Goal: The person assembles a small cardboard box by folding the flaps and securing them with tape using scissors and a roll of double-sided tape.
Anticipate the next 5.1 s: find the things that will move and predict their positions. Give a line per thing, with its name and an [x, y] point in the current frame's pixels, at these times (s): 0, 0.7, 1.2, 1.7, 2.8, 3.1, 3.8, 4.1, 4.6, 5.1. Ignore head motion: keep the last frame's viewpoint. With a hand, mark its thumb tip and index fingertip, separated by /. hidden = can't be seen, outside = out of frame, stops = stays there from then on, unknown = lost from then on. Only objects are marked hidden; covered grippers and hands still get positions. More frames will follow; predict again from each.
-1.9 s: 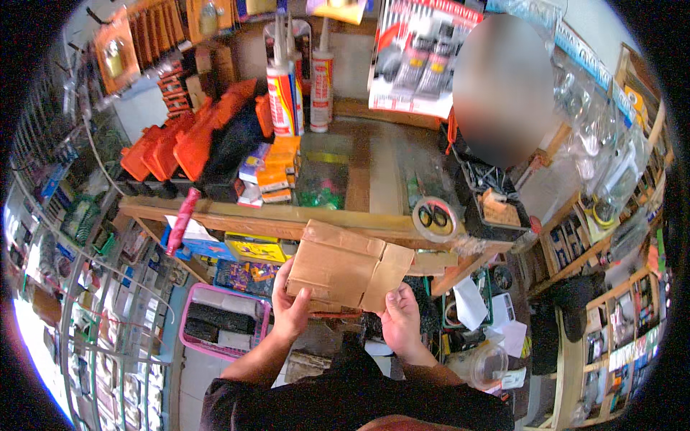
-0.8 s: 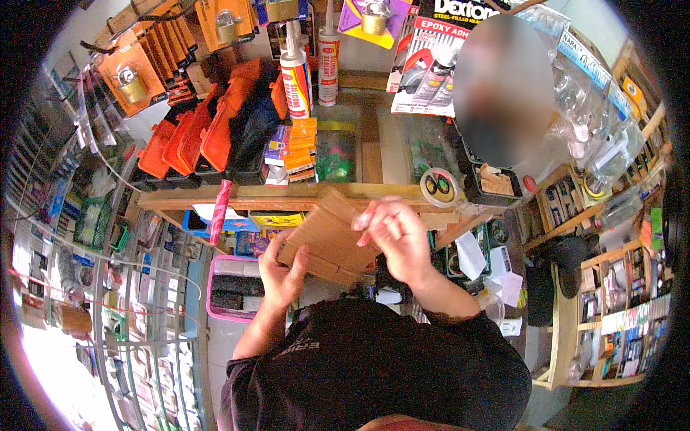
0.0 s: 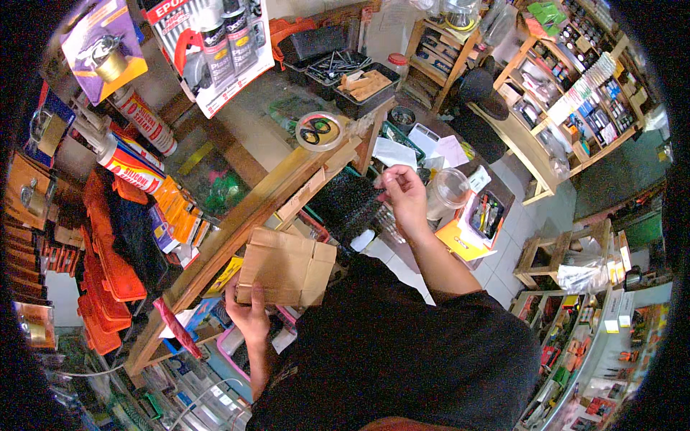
small brown cardboard box: [286, 268] [303, 252] [308, 239] [317, 221] [299, 269] [292, 276] [298, 267] [307, 271] [300, 257] [296, 235]
left hand: [257, 283]/[243, 272] [269, 271]/[254, 265] [276, 257]/[263, 253] [284, 241]/[270, 236] [289, 270]/[262, 251] [284, 270]/[272, 261] [274, 264]/[263, 257] [281, 268]/[271, 263] [270, 262]/[258, 260] [265, 254]/[267, 249]
right hand: [384, 174]/[384, 173] [361, 130]/[369, 130] [356, 131]/[367, 133] [373, 151]/[369, 158] [318, 243]/[299, 226] [299, 254]/[289, 246] [332, 195]/[334, 190] [377, 128]/[380, 127] [366, 128]/[372, 133] [315, 206]/[309, 194]

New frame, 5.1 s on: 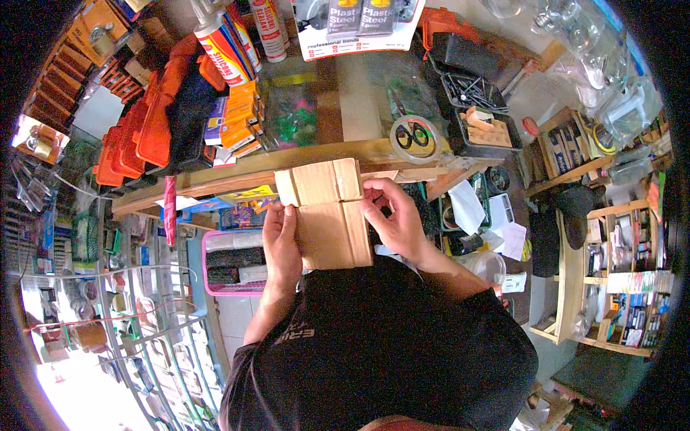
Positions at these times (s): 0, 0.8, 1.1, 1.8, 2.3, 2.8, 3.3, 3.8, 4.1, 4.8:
small brown cardboard box: [327, 213] [352, 214] [352, 211] [348, 212] [367, 223] [360, 223] [361, 232] [379, 233] [377, 233] [367, 237]
left hand: [289, 207]/[295, 204] [300, 202]/[324, 209] [298, 207]/[326, 208] [303, 219]/[320, 227] [314, 221]/[325, 238] [311, 223]/[320, 242] [315, 230]/[320, 247] [326, 227]/[334, 241] [333, 228]/[339, 237] [346, 235]/[349, 236]
right hand: [361, 203]/[364, 188] [358, 201]/[358, 197] [344, 241]/[341, 242] [369, 201]/[356, 210] [375, 222]/[363, 227] [357, 238]/[357, 239] [380, 223]/[363, 227] [380, 260]/[368, 247] [360, 276]/[362, 257] [368, 253]/[370, 240]

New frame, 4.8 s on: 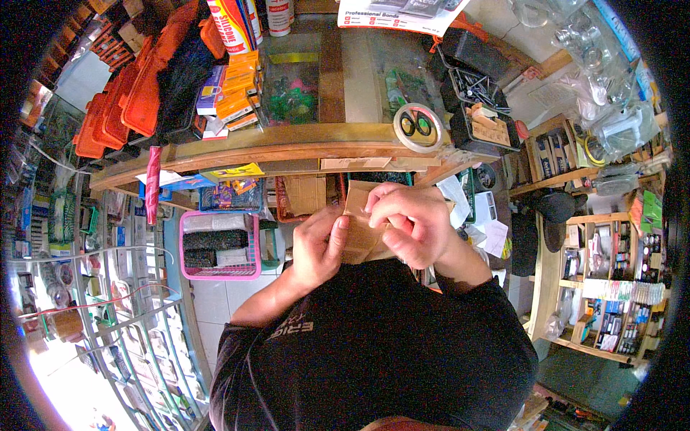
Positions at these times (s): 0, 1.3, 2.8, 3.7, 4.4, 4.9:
small brown cardboard box: [372, 222] [358, 207] [370, 213] [358, 207] [369, 204] [362, 196]
left hand: [347, 218]/[348, 221] [308, 193]/[313, 215] [298, 225]/[299, 223] [350, 193]/[338, 167] [352, 196]/[335, 171] [359, 192]/[339, 169]
right hand: [378, 238]/[378, 225] [397, 186]/[396, 180] [407, 222]/[415, 210] [463, 185]/[473, 174] [413, 200]/[429, 182] [410, 189]/[411, 184]

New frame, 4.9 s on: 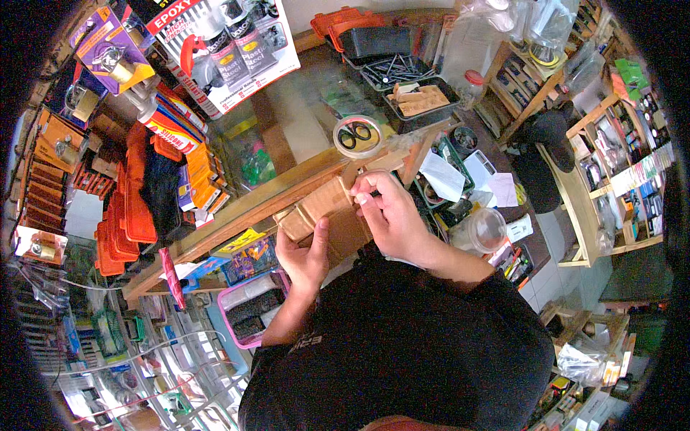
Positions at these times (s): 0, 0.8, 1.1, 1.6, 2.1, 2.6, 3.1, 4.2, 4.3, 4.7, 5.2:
small brown cardboard box: [326, 221] [319, 218] [319, 218] [321, 218] [315, 222] [311, 219] [310, 217] [320, 236] [326, 237] [311, 240] [298, 245]
left hand: [323, 219]/[301, 208] [318, 220]/[296, 209] [318, 219]/[297, 210] [303, 218]/[289, 208] [284, 218]/[281, 207] [278, 216]/[279, 207] [275, 217]/[278, 208] [299, 263]/[273, 253] [308, 269]/[286, 261] [305, 311]/[299, 268] [300, 284]/[301, 273]
right hand: [361, 196]/[360, 191] [346, 198]/[351, 180] [345, 194]/[350, 193] [360, 194]/[360, 187] [403, 144]/[409, 146] [405, 144]/[408, 152] [382, 182]/[378, 182] [360, 233]/[346, 220] [352, 245]/[339, 220] [342, 257]/[329, 240] [336, 270]/[331, 230]

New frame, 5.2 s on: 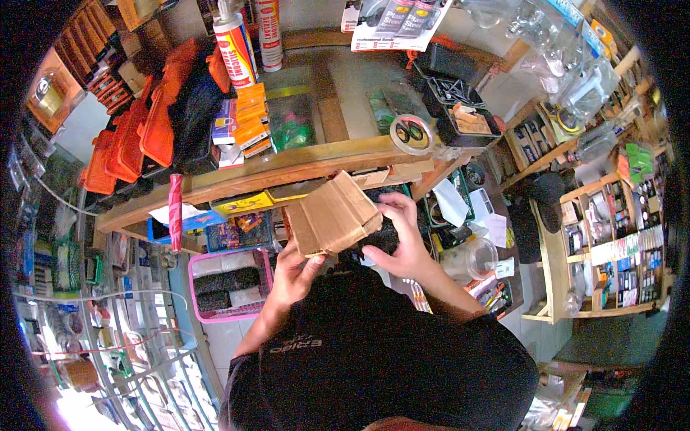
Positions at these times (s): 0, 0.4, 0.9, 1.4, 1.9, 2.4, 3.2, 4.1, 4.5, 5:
small brown cardboard box: [333, 215] [324, 223] [324, 228] [338, 234] [326, 241] [331, 249] [312, 222] [327, 211] [342, 194] [323, 127]
left hand: [323, 257]/[325, 246] [313, 268]/[322, 253] [330, 246]/[326, 235] [302, 251]/[289, 213] [306, 274]/[275, 214] [309, 276]/[281, 216] [267, 218]/[279, 202] [273, 204]/[297, 189] [306, 184]/[298, 175] [288, 123]/[282, 123]
right hand: [366, 250]/[375, 208] [334, 256]/[366, 207] [333, 253]/[353, 208] [367, 228]/[358, 208] [350, 262]/[349, 198] [354, 263]/[361, 203] [339, 248]/[351, 195] [361, 206]/[354, 195] [376, 187]/[370, 176] [405, 199]/[403, 193]

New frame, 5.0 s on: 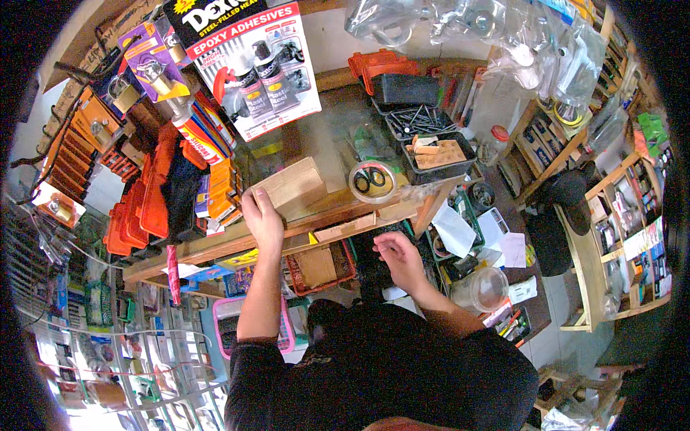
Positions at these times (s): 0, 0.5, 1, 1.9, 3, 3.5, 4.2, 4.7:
small brown cardboard box: [289, 189] [290, 183] [284, 170] stops
roll of double-sided tape: [372, 181] [372, 181] [372, 181] [371, 181] [364, 252] [351, 279] [338, 292] [336, 297]
left hand: [257, 191]/[256, 189] [269, 195]/[253, 185] [273, 210]/[247, 200] [330, 314]/[323, 310] [289, 305]/[291, 306] [342, 276]/[333, 258] [331, 283]/[330, 277] [326, 285]/[326, 279]
right hand: [379, 247]/[377, 240] [375, 261]/[374, 256] [406, 264]/[403, 263] [370, 204]/[373, 190] [369, 266]/[371, 259] [357, 289]/[358, 283] [346, 307]/[350, 296] [344, 311]/[346, 301]

